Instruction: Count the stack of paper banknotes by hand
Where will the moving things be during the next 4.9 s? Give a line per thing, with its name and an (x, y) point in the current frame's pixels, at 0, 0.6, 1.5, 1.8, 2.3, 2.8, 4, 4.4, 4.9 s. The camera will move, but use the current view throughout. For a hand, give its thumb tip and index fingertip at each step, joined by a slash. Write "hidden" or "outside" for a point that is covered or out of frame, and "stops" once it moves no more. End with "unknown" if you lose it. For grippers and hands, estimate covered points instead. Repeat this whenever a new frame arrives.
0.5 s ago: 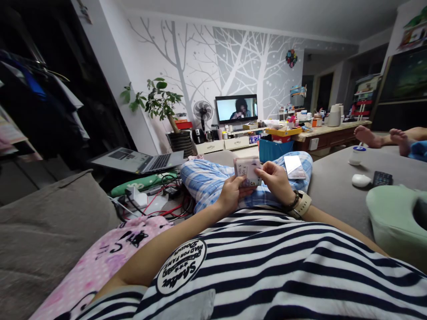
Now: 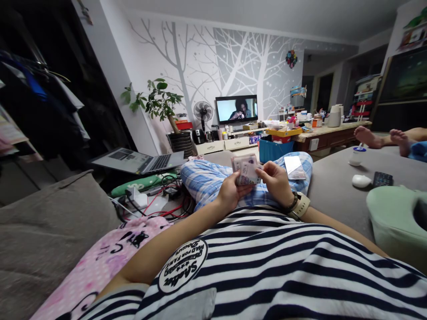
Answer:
stack of purple banknotes: (246, 170) (246, 171) (246, 171) (245, 171) (247, 174) (248, 178) (247, 177) stops
right hand: (251, 167)/(262, 176) (252, 168)/(256, 176) (250, 170)/(257, 181) (253, 171)/(258, 183) (251, 167)/(261, 177) (252, 167)/(262, 178) (250, 172)/(255, 178) (252, 170)/(258, 181) (254, 165)/(261, 177)

